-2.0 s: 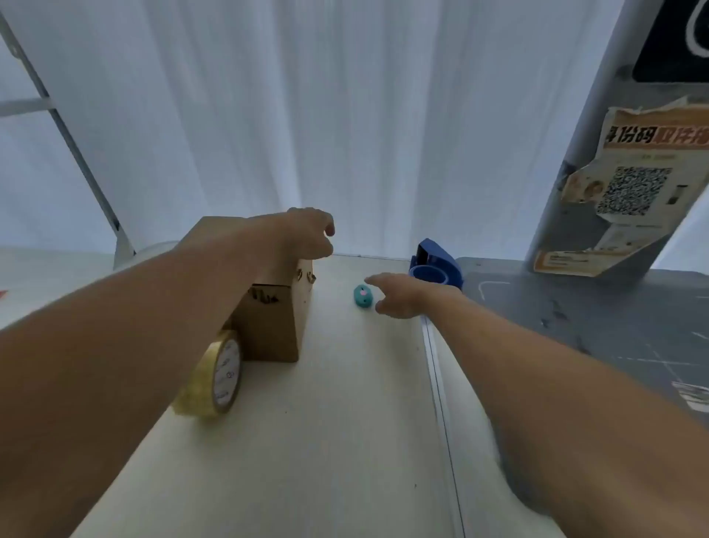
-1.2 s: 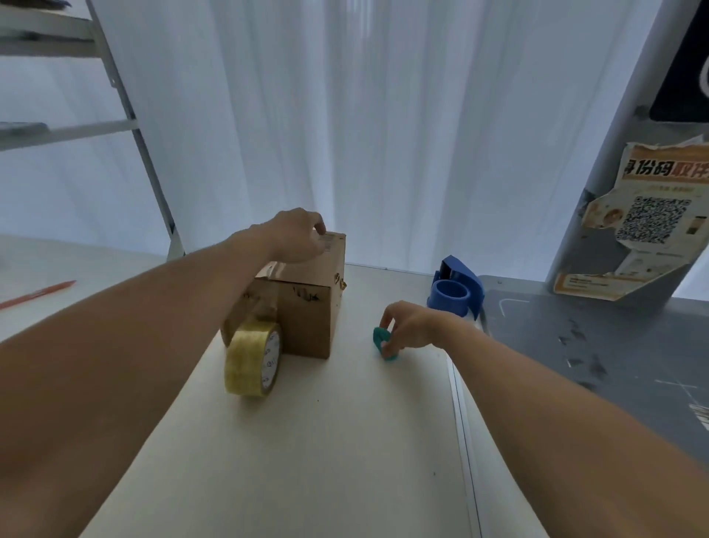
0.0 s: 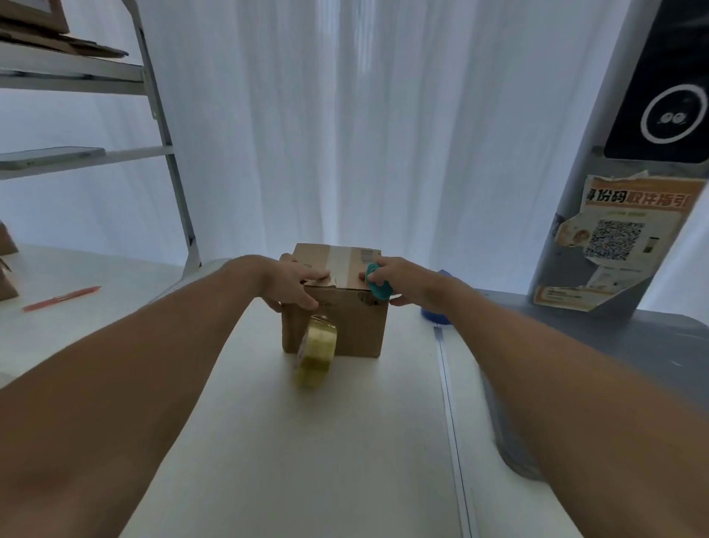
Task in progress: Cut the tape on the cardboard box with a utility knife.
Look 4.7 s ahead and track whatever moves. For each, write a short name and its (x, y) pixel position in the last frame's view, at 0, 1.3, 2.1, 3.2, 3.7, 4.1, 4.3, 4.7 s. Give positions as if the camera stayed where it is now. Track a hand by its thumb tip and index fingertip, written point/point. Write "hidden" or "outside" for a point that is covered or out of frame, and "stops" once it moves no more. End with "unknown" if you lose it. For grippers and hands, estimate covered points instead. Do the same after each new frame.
brown cardboard box: (336, 301) (377, 305) stops
yellowish clear tape roll: (316, 352) (316, 352) (373, 370) (371, 365) (371, 366) (371, 368) (371, 370) (364, 371)
small teal utility knife: (379, 283) (418, 292) (417, 304) (396, 280) (396, 289) (401, 286) (401, 290) (402, 296)
left hand: (316, 306)/(329, 271) (359, 304)/(364, 271) (372, 352)/(378, 286) (372, 347)/(357, 275) (372, 347)/(362, 277) (372, 349)/(358, 276) (372, 351)/(356, 276) (367, 349)/(362, 280)
right hand: (371, 281)/(366, 274) (408, 291)/(406, 286) (409, 302)/(404, 293) (392, 279)/(387, 279) (387, 289)/(386, 288) (400, 283)/(386, 281) (398, 292)/(384, 286) (401, 295)/(387, 288)

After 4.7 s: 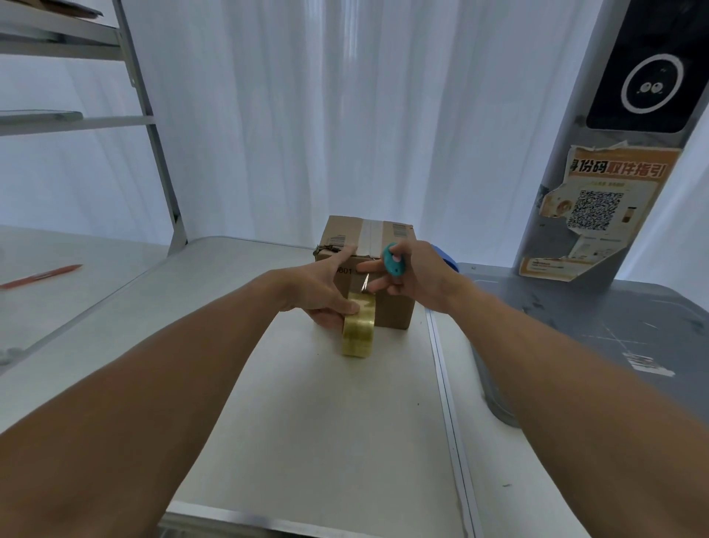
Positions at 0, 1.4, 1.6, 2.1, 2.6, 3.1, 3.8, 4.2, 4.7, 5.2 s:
small teal utility knife: (393, 261) (396, 273) (396, 275) (396, 267) (390, 274) (387, 269) (386, 273) (383, 273) (384, 275) (373, 279)
left hand: (359, 311)/(353, 247) (367, 306)/(355, 248) (368, 306)/(356, 247) (369, 302)/(358, 244) (365, 300)/(348, 251) (367, 306)/(363, 276) (370, 310)/(363, 283) (372, 306)/(362, 272) stops
right hand: (392, 258)/(378, 253) (394, 266)/(382, 265) (394, 264)/(381, 267) (393, 264)/(386, 267) (385, 275)/(382, 277) (384, 272)/(382, 273) (374, 278)/(382, 280) (371, 279)/(379, 279) (373, 280)/(375, 277) (363, 282)/(365, 278)

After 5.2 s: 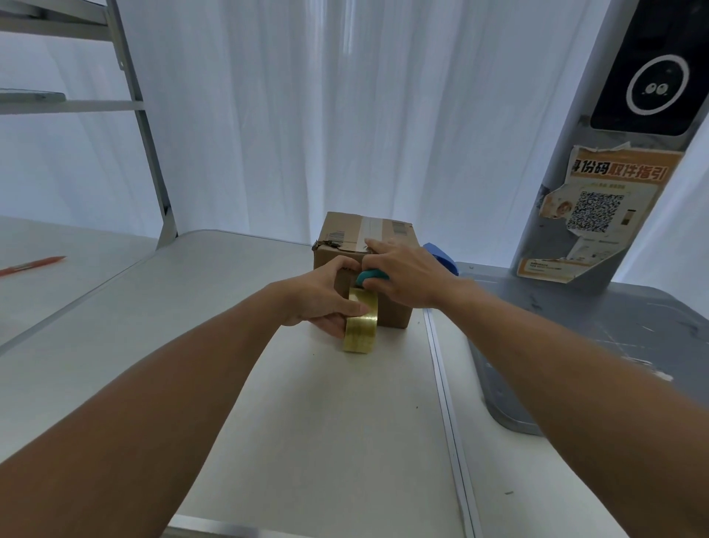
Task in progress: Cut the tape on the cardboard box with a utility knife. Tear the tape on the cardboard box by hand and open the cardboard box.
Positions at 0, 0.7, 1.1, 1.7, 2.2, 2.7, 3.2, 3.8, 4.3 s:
yellowish clear tape roll: (360, 321) (361, 321) (361, 321) (361, 322) (361, 321) (362, 321) (362, 322) (333, 335) (332, 367)
small teal utility knife: (372, 277) (366, 275) (367, 276) (364, 276) (377, 277) (401, 282) (402, 277) (391, 292) (389, 373)
left hand: (368, 312)/(363, 272) (368, 313)/(364, 271) (367, 313)/(364, 273) (368, 312)/(364, 273) (367, 312)/(365, 275) (370, 312)/(366, 273) (369, 314)/(367, 277) (365, 328)/(351, 307) (362, 381)/(367, 337)
right hand: (362, 281)/(363, 276) (356, 279)/(359, 271) (358, 279)/(360, 273) (357, 279)/(357, 267) (372, 280)/(376, 275) (396, 287)/(398, 282) (396, 283)/(402, 283) (383, 293)/(391, 303) (386, 372)/(384, 364)

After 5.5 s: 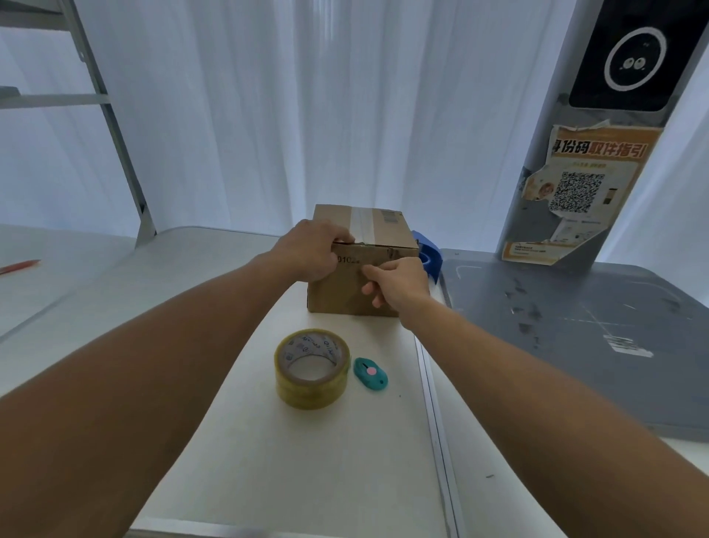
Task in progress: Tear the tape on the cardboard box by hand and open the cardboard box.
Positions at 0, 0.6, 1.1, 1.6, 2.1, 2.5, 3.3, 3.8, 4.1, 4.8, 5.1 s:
brown cardboard box: (360, 261) (360, 261) (360, 261) (360, 261) (360, 261) (360, 261) (360, 261) (360, 261) (360, 261) (326, 258) (252, 247)
left hand: (328, 251)/(352, 240) (329, 248)/(355, 240) (329, 246)/(349, 236) (337, 251)/(352, 241) (332, 256)/(349, 245) (317, 255)/(346, 242) (317, 250)/(345, 241) (316, 252)/(345, 243) (319, 255)/(345, 244) (270, 251)/(290, 229) (190, 242)/(190, 216)
right hand: (365, 265)/(364, 275) (370, 265)/(363, 274) (370, 267)/(364, 277) (366, 268)/(363, 279) (366, 268)/(375, 288) (360, 266)/(343, 253) (380, 275)/(350, 254) (379, 279)/(347, 262) (385, 297)/(366, 303) (387, 227)/(374, 236) (308, 223)/(293, 237)

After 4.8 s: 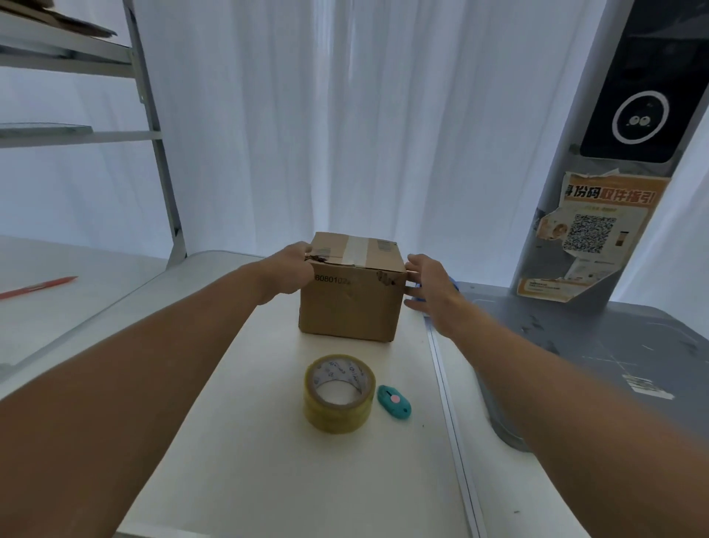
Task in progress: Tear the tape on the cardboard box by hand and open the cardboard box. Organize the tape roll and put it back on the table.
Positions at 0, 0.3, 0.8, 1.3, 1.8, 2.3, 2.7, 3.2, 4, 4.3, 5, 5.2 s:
brown cardboard box: (352, 286) (283, 274) (231, 251) stops
yellowish clear tape roll: (339, 393) (339, 393) (339, 393) (339, 393) (339, 393) (338, 394) (371, 337) (383, 307) (383, 310) (395, 326) (380, 305) (383, 306)
left hand: (302, 278)/(319, 258) (228, 266)/(228, 243) (177, 253)/(192, 238) (238, 226)/(241, 233) (344, 283)/(340, 289) (371, 408)/(364, 366) (388, 335)/(386, 304) (392, 294)/(388, 269) (396, 296)/(390, 275) (390, 293)/(390, 288) (371, 286)/(374, 272) (374, 290)/(373, 272)
right hand: (411, 260)/(398, 268) (338, 253)/(323, 266) (278, 237)/(256, 241) (312, 245)/(307, 254) (368, 301)/(363, 310) (385, 353)/(381, 357) (403, 300)/(394, 309) (407, 276)/(392, 270) (394, 291)/(395, 276) (408, 300)/(393, 290) (381, 293)/(399, 271) (378, 301)/(394, 271)

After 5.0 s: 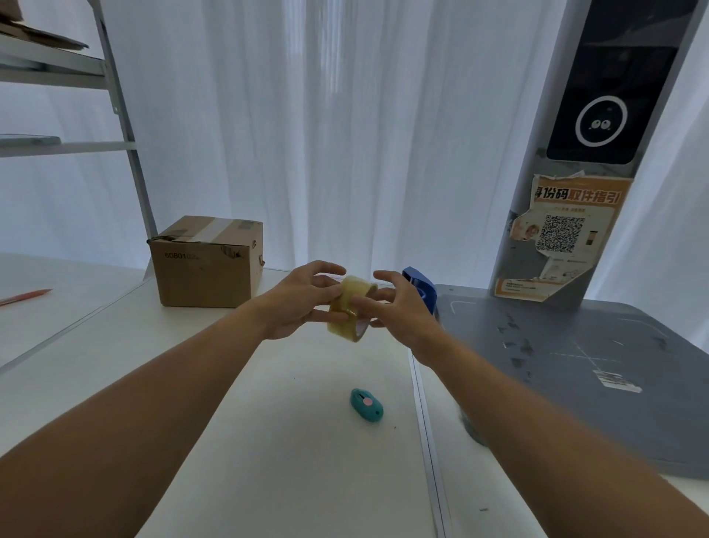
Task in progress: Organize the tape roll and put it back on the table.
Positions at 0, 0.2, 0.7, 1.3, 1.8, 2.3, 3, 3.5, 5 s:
yellowish clear tape roll: (352, 308) (355, 309) (363, 324) (364, 332) (363, 332) (360, 330) (351, 329) (341, 337) (321, 358)
left hand: (343, 290)/(347, 276) (346, 294)/(345, 276) (351, 297)/(355, 280) (354, 309)/(361, 299) (356, 305)/(353, 300) (349, 298)/(349, 296) (334, 303)/(332, 291) (329, 276)/(331, 291) (324, 302)/(322, 306)
right hand: (352, 296)/(372, 275) (350, 304)/(367, 274) (348, 318)/(359, 285) (346, 327)/(354, 293) (345, 324)/(353, 293) (342, 319)/(355, 288) (336, 314)/(345, 289) (336, 321)/(340, 298) (319, 347)/(320, 323)

